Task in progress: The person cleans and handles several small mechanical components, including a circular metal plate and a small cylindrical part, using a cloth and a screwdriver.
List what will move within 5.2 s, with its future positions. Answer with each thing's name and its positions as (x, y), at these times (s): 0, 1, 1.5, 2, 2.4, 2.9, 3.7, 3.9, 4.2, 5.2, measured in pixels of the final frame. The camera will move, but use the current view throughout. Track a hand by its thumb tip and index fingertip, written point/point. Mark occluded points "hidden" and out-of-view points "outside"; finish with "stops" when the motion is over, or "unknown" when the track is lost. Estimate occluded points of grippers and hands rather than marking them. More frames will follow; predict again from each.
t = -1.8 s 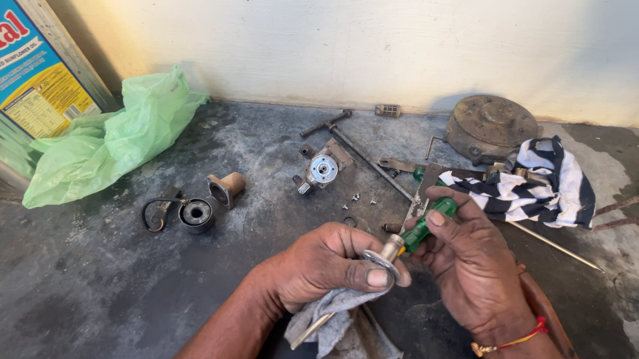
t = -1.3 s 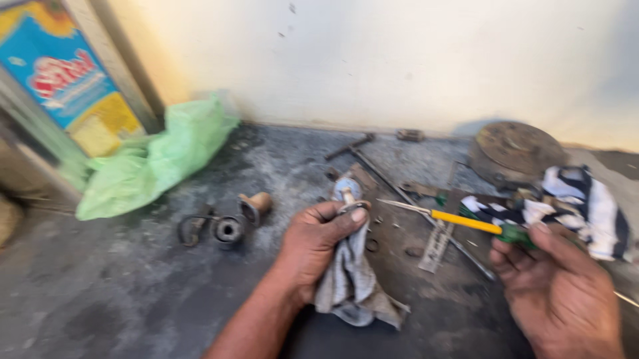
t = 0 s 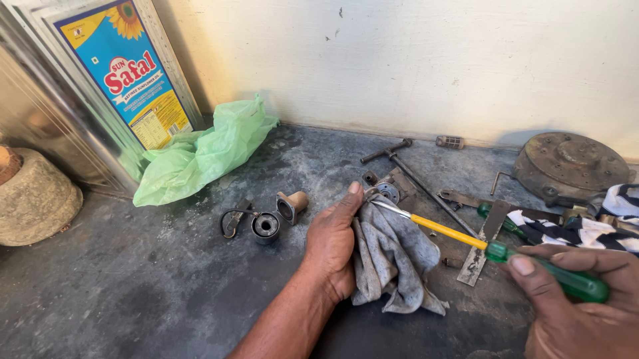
yellow screwdriver with green handle: (469, 240) (426, 255) (426, 260) (427, 257) (422, 256) (422, 260) (431, 259) (422, 280) (422, 266) (425, 276)
grey cleaning cloth: (391, 257) (384, 261) (382, 259) (379, 256) (376, 256) (380, 246) (384, 241) (379, 248) stops
silver circular flange with cylindrical stem: (367, 194) (369, 193) (367, 192) (364, 192) (351, 191) (353, 189) (358, 198) (359, 199) (357, 196) (358, 193)
left hand: (354, 185)/(380, 200) (362, 188)/(380, 205) (357, 194)/(383, 199) (352, 187)/(392, 188) (358, 185)/(365, 181) (359, 187)/(362, 170) (349, 182)/(352, 174) (351, 187)/(356, 171) (348, 182)/(354, 173) (348, 189)/(358, 177)
right hand: (531, 252)/(559, 257) (439, 288)/(458, 265) (443, 297)/(457, 276) (450, 293)/(463, 271) (448, 298)/(452, 273) (441, 296)/(450, 276) (448, 294)/(453, 273) (442, 296)/(439, 287) (437, 298)/(445, 275) (442, 294)/(440, 283)

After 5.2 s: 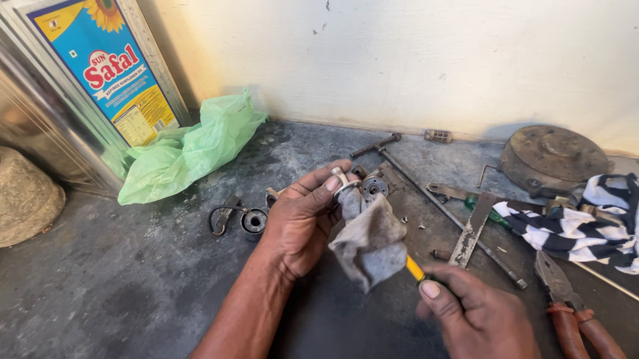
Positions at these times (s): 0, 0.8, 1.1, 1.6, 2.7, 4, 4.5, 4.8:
yellow screwdriver with green handle: (413, 267) (406, 288) hidden hidden hidden (441, 313) (431, 312) (429, 323)
grey cleaning cloth: (369, 239) (361, 253) (374, 267) (402, 275) (406, 296) (387, 319) (388, 333) (388, 328)
silver circular flange with cylindrical stem: (345, 185) (336, 199) (359, 211) (390, 219) (363, 211) (390, 251) (420, 268) (419, 264)
left hand: (335, 181)/(345, 169) (327, 172)/(352, 159) (353, 179)/(368, 164) (396, 201)/(387, 217) (351, 177)/(369, 192) (390, 203)/(416, 223) (421, 239)/(415, 241) (417, 233)/(410, 241)
right hand: (431, 284)/(428, 273) (429, 287)/(404, 284) (398, 297)/(427, 234) (421, 290)/(424, 246) (444, 307)/(431, 268) (426, 308)/(422, 263) (429, 316)/(436, 248) (438, 335)/(442, 259)

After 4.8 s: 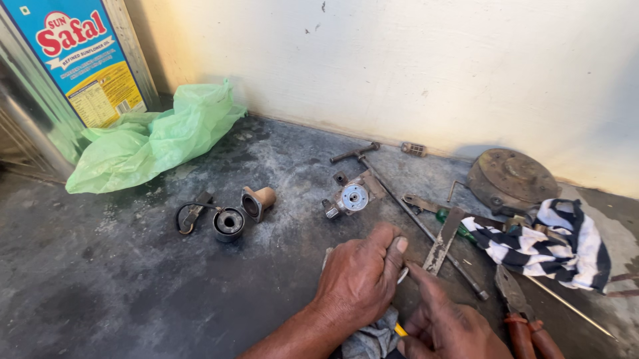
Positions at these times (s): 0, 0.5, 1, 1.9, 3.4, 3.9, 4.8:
yellow screwdriver with green handle: (400, 331) (556, 302) (540, 294) (475, 288) (455, 297) (439, 312) (466, 283)
grey cleaning cloth: (367, 337) (385, 320) stops
silver circular flange with cylindrical stem: (402, 274) (364, 240) (371, 263) (368, 250) (376, 251) (380, 253) (377, 260)
left hand: (402, 244)/(394, 251) (360, 203)/(380, 222) (365, 207)/(381, 252) (358, 205)/(377, 237) (375, 210)/(383, 237) (379, 210)/(389, 241) (384, 216)/(390, 250)
right hand: (408, 342)/(415, 269) (504, 284)/(513, 267) (558, 292)/(529, 293) (440, 271)/(463, 256) (416, 270)/(431, 259) (397, 256)/(401, 256) (410, 262)/(411, 258)

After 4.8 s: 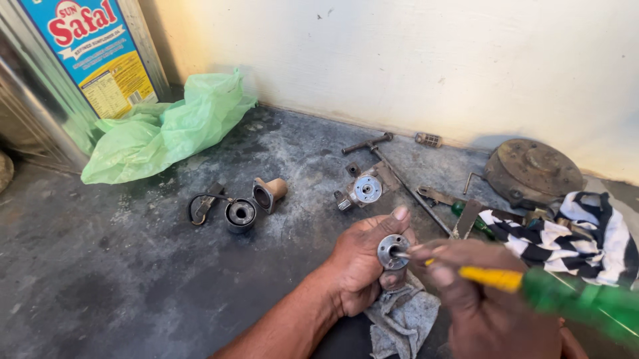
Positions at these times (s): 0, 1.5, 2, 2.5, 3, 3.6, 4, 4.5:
yellow screwdriver with green handle: (494, 278) (581, 306) (558, 294) (546, 295) (507, 298) (463, 291) (448, 301) (444, 299)
silver circular flange with cylindrical stem: (393, 252) (386, 240) (383, 237) (385, 239) (391, 244) (394, 250) (392, 247) (390, 241)
left hand: (402, 206)/(407, 242) (382, 199)/(394, 232) (375, 192)/(393, 230) (371, 187)/(399, 228) (380, 193)/(400, 223) (390, 205)/(401, 204) (386, 201)/(395, 199) (384, 199)/(392, 195)
right hand: (432, 255)/(433, 250) (498, 240)/(474, 217) (515, 273)/(513, 261) (502, 278)/(504, 250) (467, 268)/(476, 262) (422, 263)/(434, 259) (413, 268)/(421, 264) (411, 271)/(417, 265)

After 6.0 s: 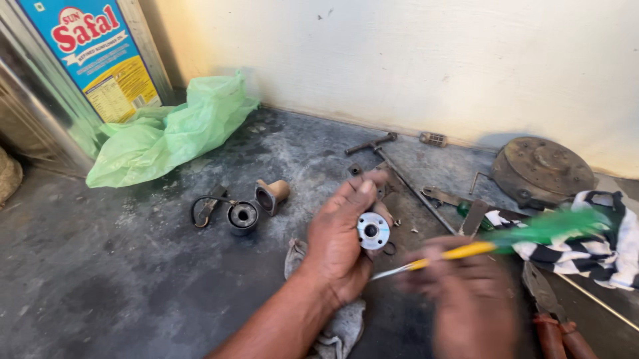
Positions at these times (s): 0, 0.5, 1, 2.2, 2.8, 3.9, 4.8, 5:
yellow screwdriver with green handle: (469, 250) (516, 291) (483, 268) (558, 245) (506, 287) (479, 281) (557, 272) (563, 280)
silver circular flange with cylindrical stem: (371, 230) (384, 254) (386, 262) (381, 245) (383, 248) (384, 250) (416, 268) (403, 280)
left hand: (369, 183)/(382, 178) (383, 201)/(404, 199) (390, 205)/(415, 212) (377, 193)/(402, 195) (376, 193)/(401, 198) (384, 198)/(401, 196) (430, 278)/(430, 262) (423, 252)/(410, 241)
right hand: (434, 251)/(426, 249) (474, 269)/(485, 254) (432, 261)/(434, 249) (525, 236)/(516, 224) (454, 262)/(450, 249) (428, 260)/(435, 254) (513, 244)/(522, 242) (516, 244)/(526, 245)

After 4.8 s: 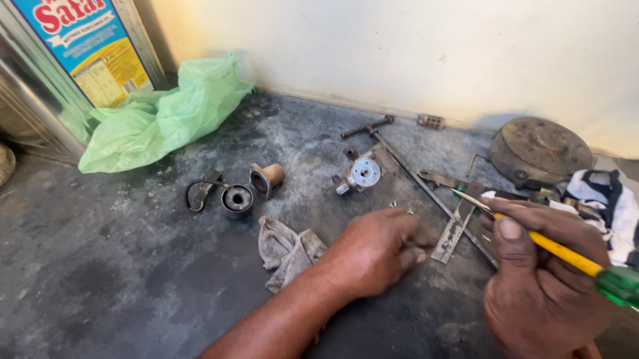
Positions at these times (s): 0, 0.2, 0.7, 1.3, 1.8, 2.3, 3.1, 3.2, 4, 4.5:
yellow screwdriver with green handle: (554, 248) (560, 256) (547, 256) (546, 236) (536, 242) (534, 258) (538, 241) (527, 259) (527, 246) (543, 253)
silver circular flange with cylindrical stem: (411, 249) (398, 261) (405, 254) (394, 202) (395, 205) (407, 205) (410, 212) (413, 213) (410, 207) (403, 202)
left hand: (425, 259)/(426, 243) (419, 233)/(406, 223) (413, 266)/(410, 261) (369, 187)/(391, 194) (381, 188)/(389, 194) (387, 192)/(398, 191) (392, 201)/(411, 200) (396, 200)/(415, 199) (388, 196)/(410, 193) (380, 192)/(404, 185)
right hand: (510, 221)/(519, 220) (513, 221)/(523, 223) (501, 226)/(516, 221) (512, 214)/(518, 205) (477, 230)/(523, 208) (478, 237)/(523, 222) (475, 228)/(488, 223) (460, 234)/(478, 231) (468, 227)/(481, 221) (483, 234)/(505, 226)

